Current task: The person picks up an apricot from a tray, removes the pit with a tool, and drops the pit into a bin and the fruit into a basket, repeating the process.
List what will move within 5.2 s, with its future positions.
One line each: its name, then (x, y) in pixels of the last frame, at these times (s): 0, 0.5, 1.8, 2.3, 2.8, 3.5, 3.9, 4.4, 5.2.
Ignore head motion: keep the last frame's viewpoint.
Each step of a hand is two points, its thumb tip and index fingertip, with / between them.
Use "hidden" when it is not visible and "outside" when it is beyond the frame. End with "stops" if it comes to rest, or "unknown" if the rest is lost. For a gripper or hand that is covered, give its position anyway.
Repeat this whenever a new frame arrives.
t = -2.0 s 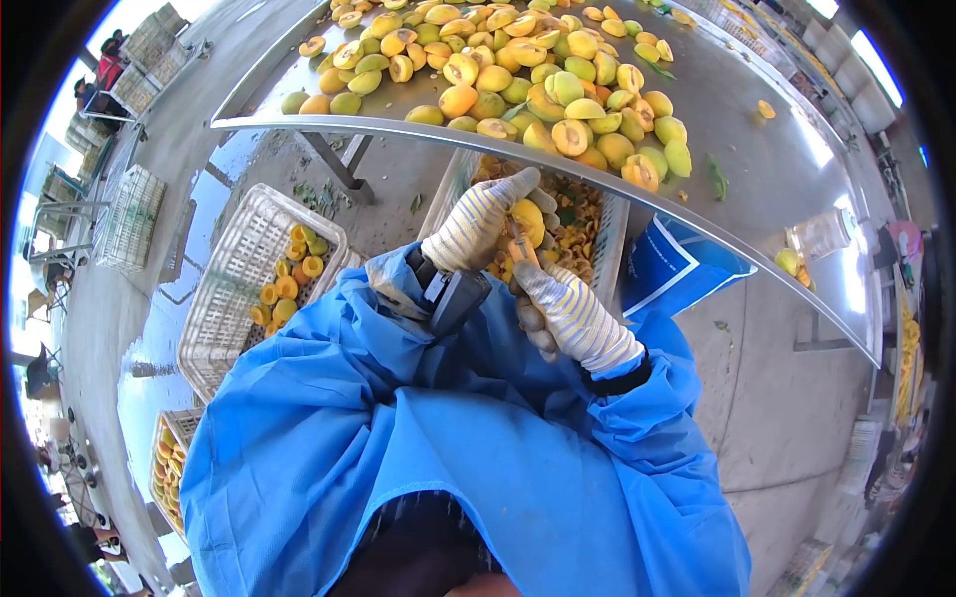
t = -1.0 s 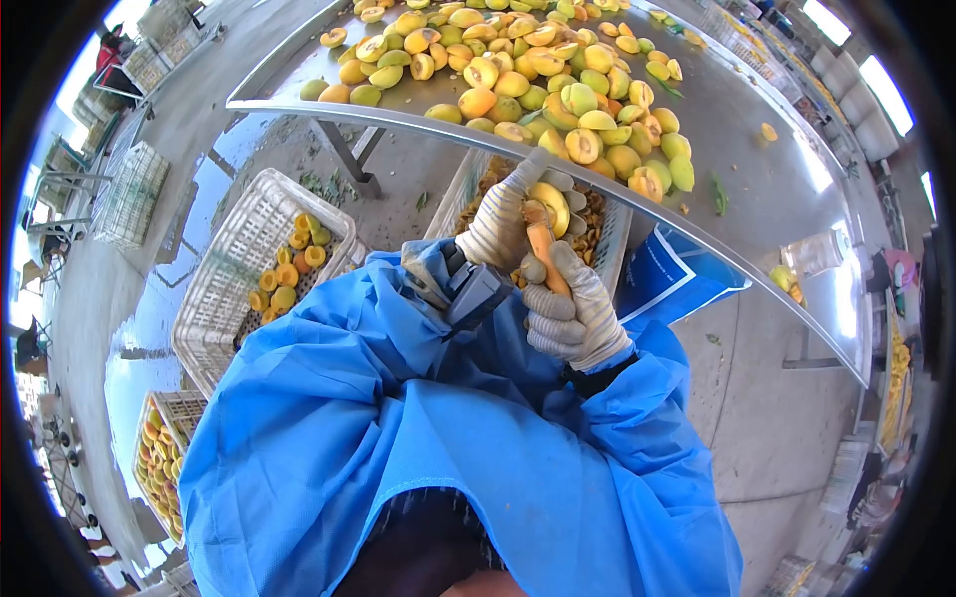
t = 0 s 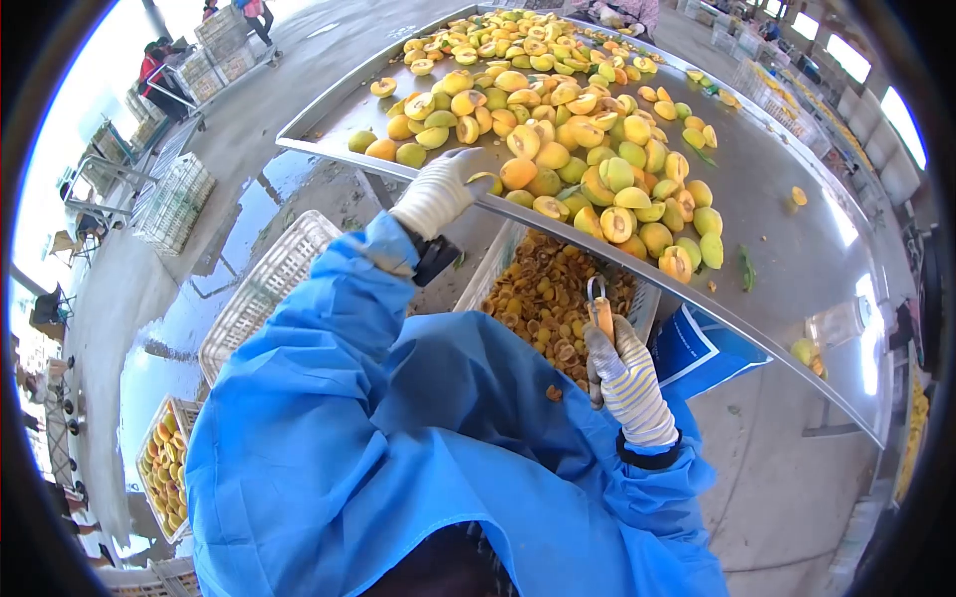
wooden-handled pitting tool: (600, 315) (601, 313) (595, 311) (580, 319) (569, 325) (573, 326) (568, 328) (565, 330) (578, 326)
orange apricot half: (518, 173) (536, 178) (557, 288) (563, 293) (563, 297) (562, 297) (569, 303) (570, 301) (578, 291)
left hand: (489, 181)/(481, 153) (518, 145)/(541, 165) (539, 249)/(569, 269) (549, 263)/(581, 259) (540, 252)/(572, 262) (543, 263)/(566, 258) (552, 272)/(576, 271) (557, 272)/(577, 281) (565, 279)/(587, 275)
right hand: (591, 332)/(588, 339) (589, 332)/(590, 332) (581, 334)/(584, 328) (573, 341)/(585, 336) (554, 346)/(571, 336) (562, 350)/(573, 344) (560, 350)/(578, 340) (556, 351)/(571, 342) (569, 340)/(566, 360)

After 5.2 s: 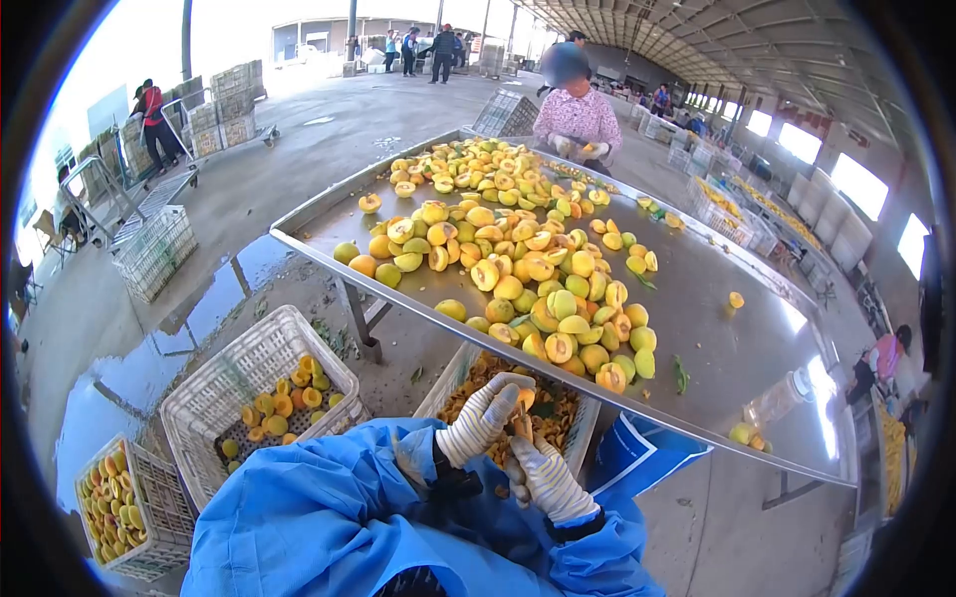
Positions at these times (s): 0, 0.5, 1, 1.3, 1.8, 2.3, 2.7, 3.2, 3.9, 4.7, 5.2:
wooden-handled pitting tool: (523, 427) (523, 422) (530, 419) (519, 432) (510, 431) (533, 431) (551, 412) (538, 421) (529, 422) (524, 413) (515, 424)
orange apricot half: (523, 398) (518, 391) (526, 395) (526, 408) (517, 406) (502, 404) (498, 403) (369, 364) hidden hidden hidden
yellow apricot half: (484, 275) (484, 275) (484, 275) (484, 275) (484, 275) (484, 275) (484, 275) (484, 275) (486, 273) (496, 367) (507, 407)
left hand: (512, 389)/(530, 387) (499, 379)/(518, 370) (514, 402)/(526, 382) (515, 396)/(531, 385) (506, 387)/(526, 391) (491, 362)/(518, 381) (498, 416)/(518, 386) (359, 350)/(371, 340) (465, 274)/(490, 245) (483, 329)/(504, 342) (509, 376)/(522, 387)
right hand: (515, 438)/(512, 455) (527, 421)/(512, 445) (525, 426)/(511, 439) (508, 440)/(505, 445) (500, 450)/(508, 444) (543, 425)/(517, 445) (546, 421)/(539, 429) (531, 429)/(530, 437) (519, 434)/(521, 436) (514, 429)/(527, 419) (515, 442)/(528, 429)

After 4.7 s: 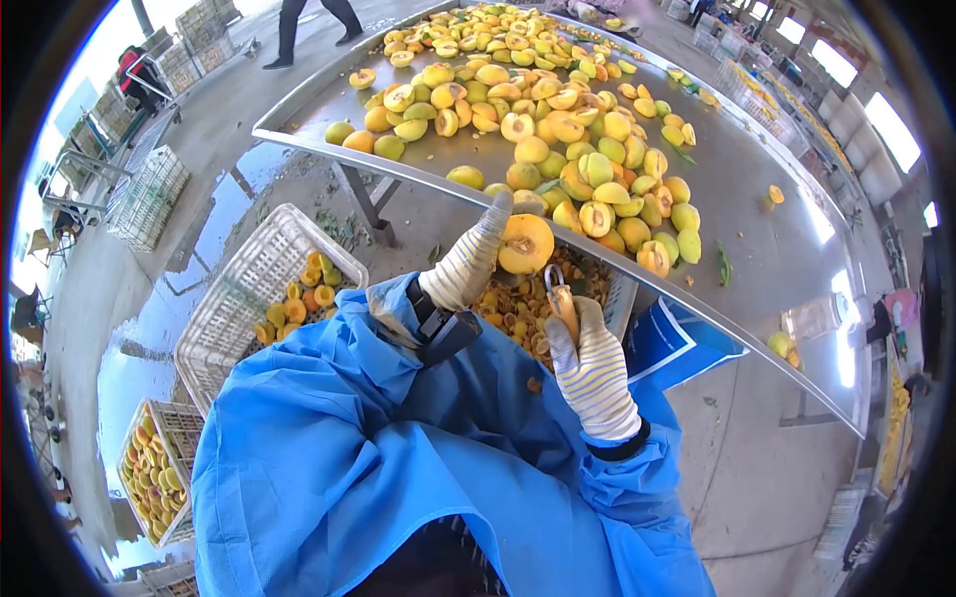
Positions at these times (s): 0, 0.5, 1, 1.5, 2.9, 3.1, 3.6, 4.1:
wooden-handled pitting tool: (562, 303) (550, 314) (532, 318) (552, 306) (545, 323) (537, 337) (548, 327) (533, 329)
yellow apricot half: (524, 243) (539, 291) (525, 303) (538, 288) (534, 299) (531, 310) (539, 303) (544, 299)
left hand: (507, 197)/(534, 213) (543, 255)/(556, 267) (556, 270)/(544, 282) (523, 245)/(552, 260) (533, 264)/(549, 279) (545, 277)/(549, 294) (541, 273)/(561, 277) (549, 270)/(560, 282)
right hand: (551, 324)/(565, 310) (551, 337)/(565, 320) (530, 340)/(548, 333) (544, 325)/(562, 319) (537, 342)/(531, 350) (526, 351)/(534, 347) (538, 339)/(534, 342) (534, 331)/(518, 357)

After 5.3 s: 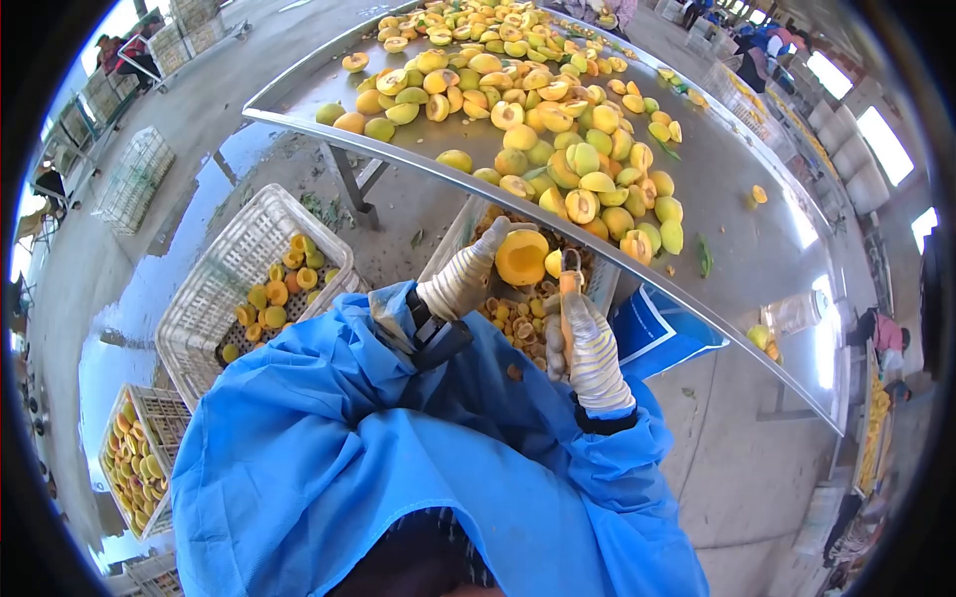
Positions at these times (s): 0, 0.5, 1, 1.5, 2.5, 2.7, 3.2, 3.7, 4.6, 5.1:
wooden-handled pitting tool: (569, 291) (583, 287) (579, 285) (576, 280) (554, 295) (551, 297) (536, 308) (570, 298) stops
yellow apricot half: (520, 139) (520, 139) (525, 136) (530, 177) (547, 270) (548, 265) (534, 281) (518, 259) hidden hidden
left hand: (502, 225)/(532, 233) (311, 238)/(296, 206) (528, 148)/(528, 122) (512, 146)/(539, 166) (544, 238)/(555, 272) (540, 245)/(560, 254) (534, 245)/(552, 265) (505, 219)/(531, 246) (544, 168)/(546, 145) (572, 184)/(556, 147)
right hand: (579, 294)/(549, 311) (582, 299)/(563, 311) (575, 298)/(558, 303) (564, 301)/(559, 301) (543, 316)/(559, 308) (541, 316)/(558, 308) (531, 320)/(527, 336) (576, 302)/(547, 324) (556, 319)/(571, 311) (560, 318)/(569, 311)

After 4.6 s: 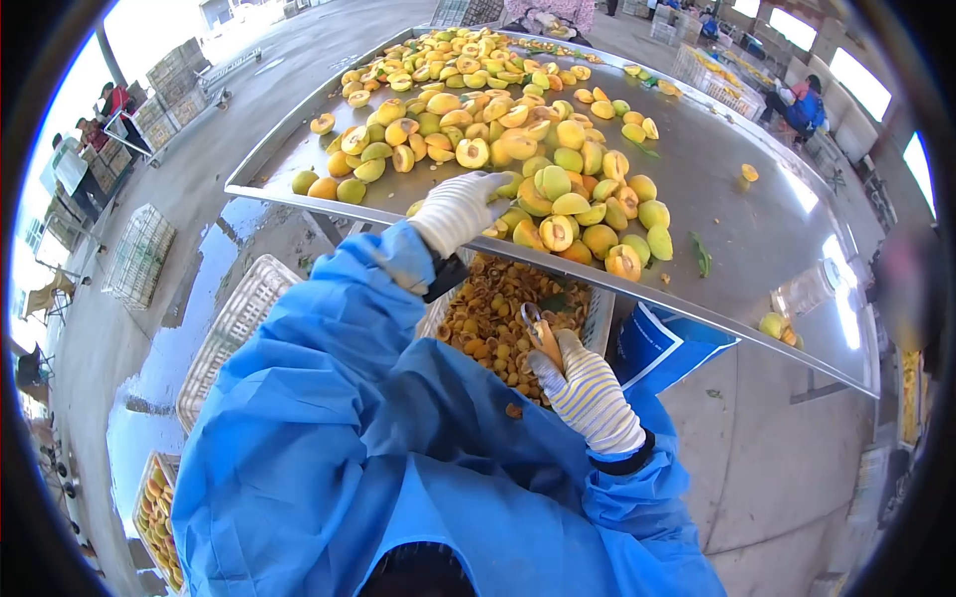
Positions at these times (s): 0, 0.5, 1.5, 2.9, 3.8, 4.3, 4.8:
wooden-handled pitting tool: (544, 339) (542, 337) (583, 321) (530, 340) (565, 332) (552, 335) (560, 334)
yellow-orange apricot half: hidden (539, 194) (539, 204) (523, 305) (502, 286) hidden hidden
left hand: (507, 204)/(506, 178) (545, 211)/(525, 175) (517, 173)/(540, 185) (511, 261)/(539, 273) (495, 259)/(503, 248) (393, 246)/(388, 217) (528, 204)/(551, 190)
right hand: (534, 360)/(553, 348) (535, 360)/(548, 350) (567, 335)/(569, 331) (537, 334)/(519, 363) (552, 343)/(568, 334) (543, 354)/(562, 344) (549, 355)/(563, 345)

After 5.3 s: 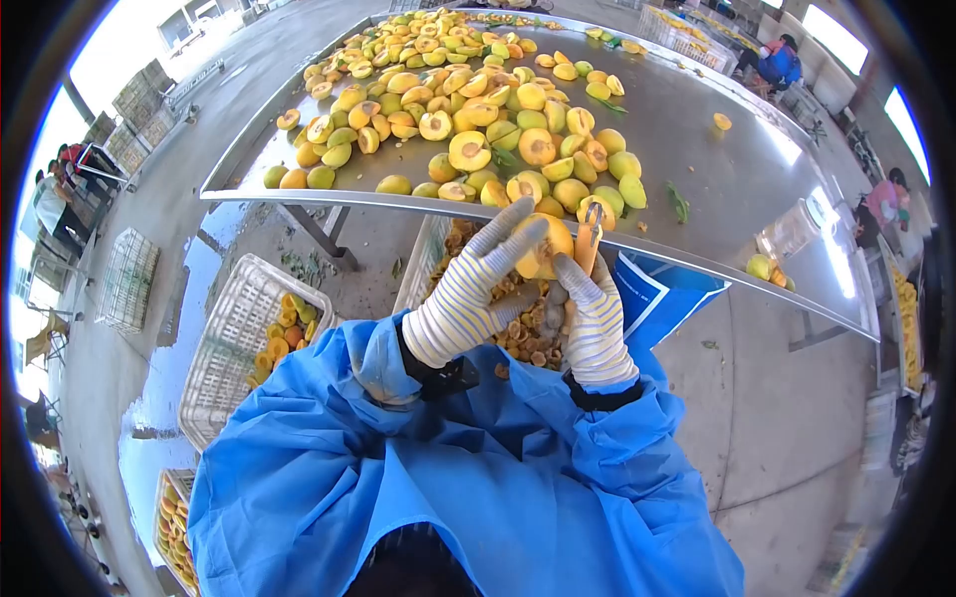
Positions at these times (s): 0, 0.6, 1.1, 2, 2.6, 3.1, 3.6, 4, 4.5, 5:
wooden-handled pitting tool: (589, 242) (519, 281) (503, 295) (502, 301) (496, 299) (493, 291) (542, 269) (536, 286) (540, 295) (531, 297)
yellow apricot half: (542, 245) (494, 261) (488, 270) (492, 278) (492, 263) (494, 254) (427, 252) hidden hidden hidden
orange apricot half: (538, 146) (538, 146) (538, 146) (538, 146) (538, 146) (538, 146) (538, 146) (538, 146) (542, 150) (514, 143)
left hand: (541, 292)/(552, 233) (458, 227)/(493, 223) (444, 227)/(500, 242) (471, 227)/(507, 256) (459, 213)/(503, 232) (453, 210)/(500, 219) (416, 222)/(430, 217) (278, 278)/(268, 268) (534, 144)/(556, 129) (514, 161)/(500, 133)
right hand: (566, 252)/(557, 246) (510, 298)/(525, 287) (498, 312)/(520, 302) (492, 315)/(499, 322) (510, 287)/(491, 321) (513, 281)/(489, 312) (534, 294)/(544, 276) (539, 308)/(543, 261) (540, 315)/(543, 269) (528, 317)/(541, 292)

